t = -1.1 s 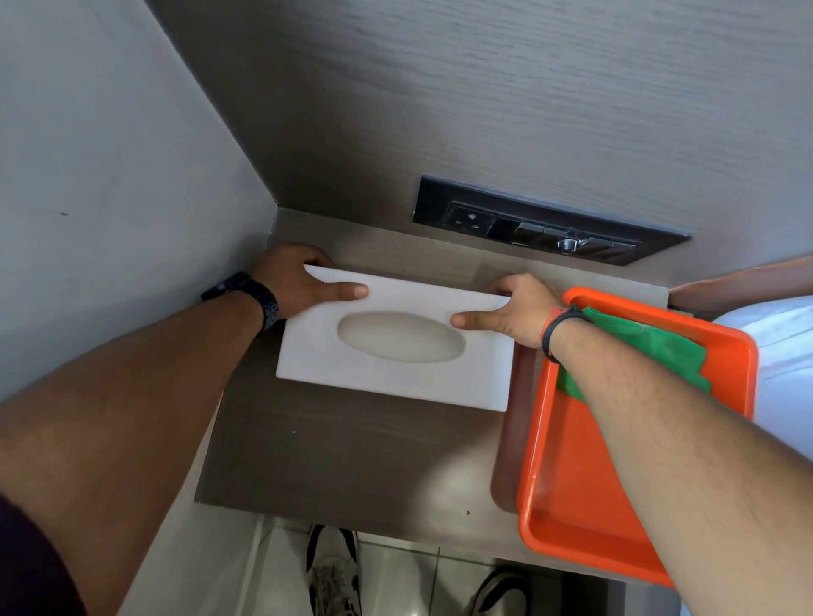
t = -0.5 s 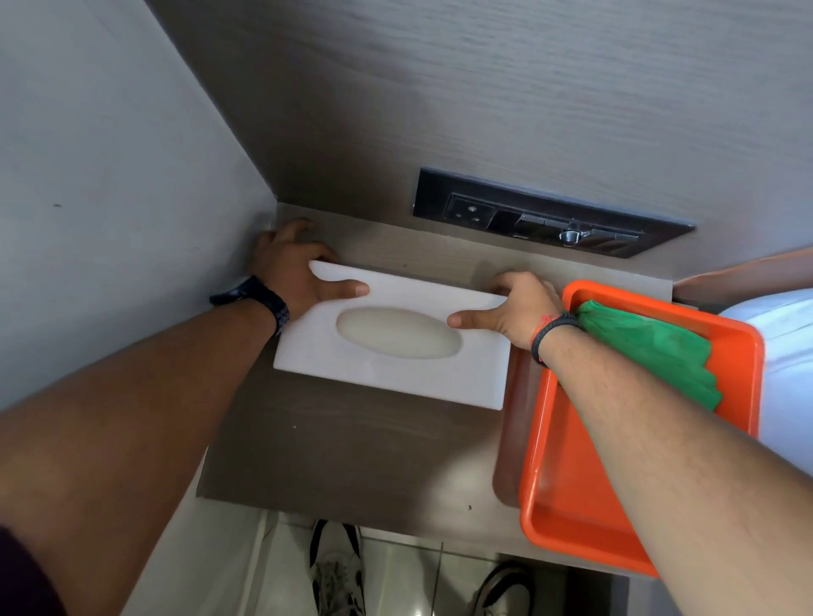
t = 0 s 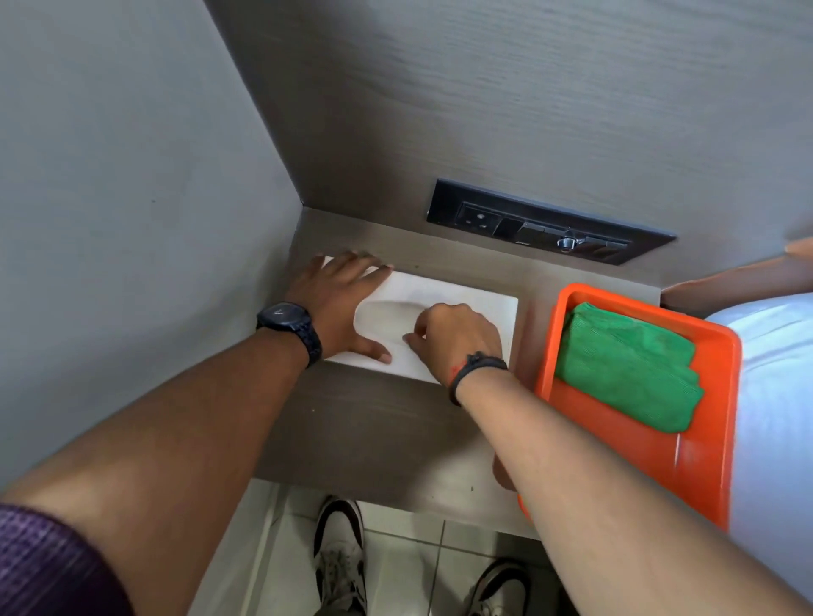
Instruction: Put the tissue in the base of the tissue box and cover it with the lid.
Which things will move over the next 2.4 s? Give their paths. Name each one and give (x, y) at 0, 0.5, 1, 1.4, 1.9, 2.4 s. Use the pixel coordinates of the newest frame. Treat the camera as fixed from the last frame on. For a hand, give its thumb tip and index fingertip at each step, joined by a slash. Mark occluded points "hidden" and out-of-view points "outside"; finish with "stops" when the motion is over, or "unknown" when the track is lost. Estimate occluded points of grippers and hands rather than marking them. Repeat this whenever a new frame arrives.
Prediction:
left hand: (392, 357)/(386, 265) (392, 357)/(386, 261) (392, 356)/(389, 260) (390, 355)/(387, 259) (391, 352)/(385, 258) (392, 310)/(380, 251)
right hand: (407, 327)/(422, 328) (424, 327)/(427, 319) (423, 323)/(422, 321) (424, 319)/(419, 323) (413, 325)/(411, 328) (454, 271)/(454, 259)

